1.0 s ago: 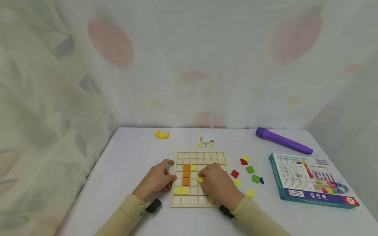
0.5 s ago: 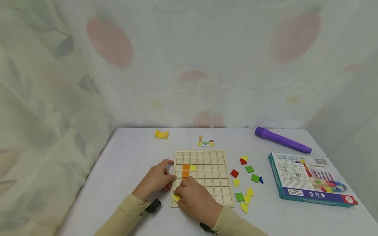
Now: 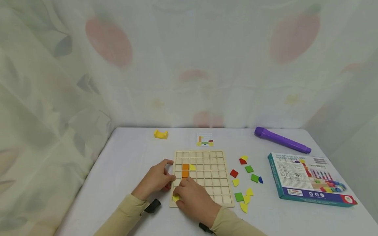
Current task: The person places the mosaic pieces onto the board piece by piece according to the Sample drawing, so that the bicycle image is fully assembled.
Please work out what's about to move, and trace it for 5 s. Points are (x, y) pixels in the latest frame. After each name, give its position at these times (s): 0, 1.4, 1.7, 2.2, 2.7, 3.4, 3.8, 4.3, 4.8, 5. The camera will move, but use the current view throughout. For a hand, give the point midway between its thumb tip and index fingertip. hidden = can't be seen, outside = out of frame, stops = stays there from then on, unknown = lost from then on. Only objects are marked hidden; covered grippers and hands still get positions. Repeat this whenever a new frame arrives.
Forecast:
yellow quarter-circle tile: (236, 183) (236, 183) (235, 183) (235, 182) (236, 184) (190, 194) (184, 197) stops
right hand: (172, 202) (197, 187) (223, 184) (231, 185) (230, 188) (185, 197) (179, 201) (181, 200) (180, 200) (184, 197)

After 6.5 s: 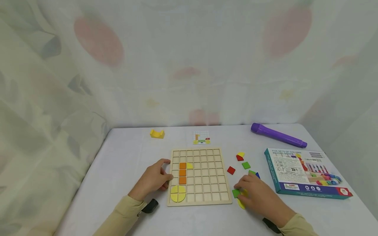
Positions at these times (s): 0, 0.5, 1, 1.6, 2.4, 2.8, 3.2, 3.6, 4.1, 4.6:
green square tile: (236, 193) (236, 190) (218, 184) (190, 188) stops
right hand: (232, 196) (232, 193) (213, 185) (187, 189) (186, 191) (187, 189) (210, 174) (236, 168) (242, 167) (239, 169)

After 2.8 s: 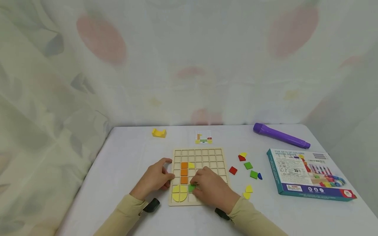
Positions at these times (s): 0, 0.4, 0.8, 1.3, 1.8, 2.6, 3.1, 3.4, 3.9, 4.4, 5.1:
green square tile: (248, 166) (248, 166) (248, 166) (248, 165) (245, 167) (204, 186) (200, 189) stops
right hand: (189, 188) (212, 174) (238, 168) (244, 168) (241, 169) (201, 187) (196, 189) (197, 189) (197, 189) (220, 181) (249, 177)

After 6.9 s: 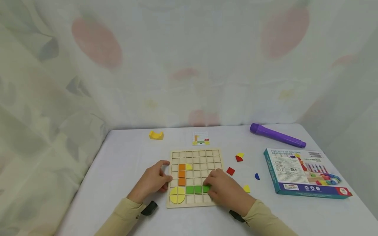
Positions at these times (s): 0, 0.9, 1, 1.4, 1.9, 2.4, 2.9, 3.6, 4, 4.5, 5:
red quarter-circle tile: (239, 159) (239, 159) (239, 159) (239, 159) (239, 158) (238, 158) (238, 160) (223, 169) (214, 179) stops
right hand: (203, 189) (202, 191) (202, 191) (202, 191) (224, 166) (235, 162) (235, 162) (219, 172) (211, 181) stops

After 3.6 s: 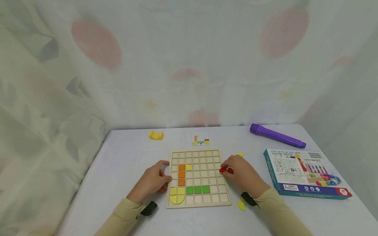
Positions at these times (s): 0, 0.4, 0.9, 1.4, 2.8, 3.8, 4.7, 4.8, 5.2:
red quarter-circle tile: (223, 170) (214, 179) stops
red square tile: (230, 171) hidden hidden hidden (231, 170) (220, 180) stops
right hand: (219, 173) (210, 181) (210, 182) (209, 183) (227, 173) (218, 182) (217, 179) (220, 176) (235, 182)

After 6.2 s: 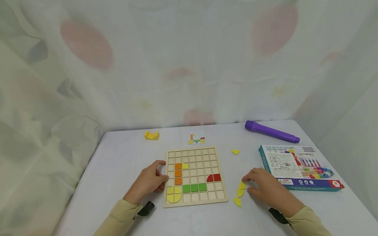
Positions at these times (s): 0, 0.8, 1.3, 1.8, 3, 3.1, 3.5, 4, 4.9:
yellow quarter-circle tile: (242, 186) (241, 184) (220, 184) (212, 187) stops
yellow quarter-circle tile: (240, 193) (240, 193) (240, 193) (240, 193) (240, 193) (240, 193) (240, 193) (240, 193) (232, 187)
right hand: (241, 188) (236, 188) (216, 187) (208, 189) (209, 188) (210, 188) (230, 190) (240, 199) (226, 191)

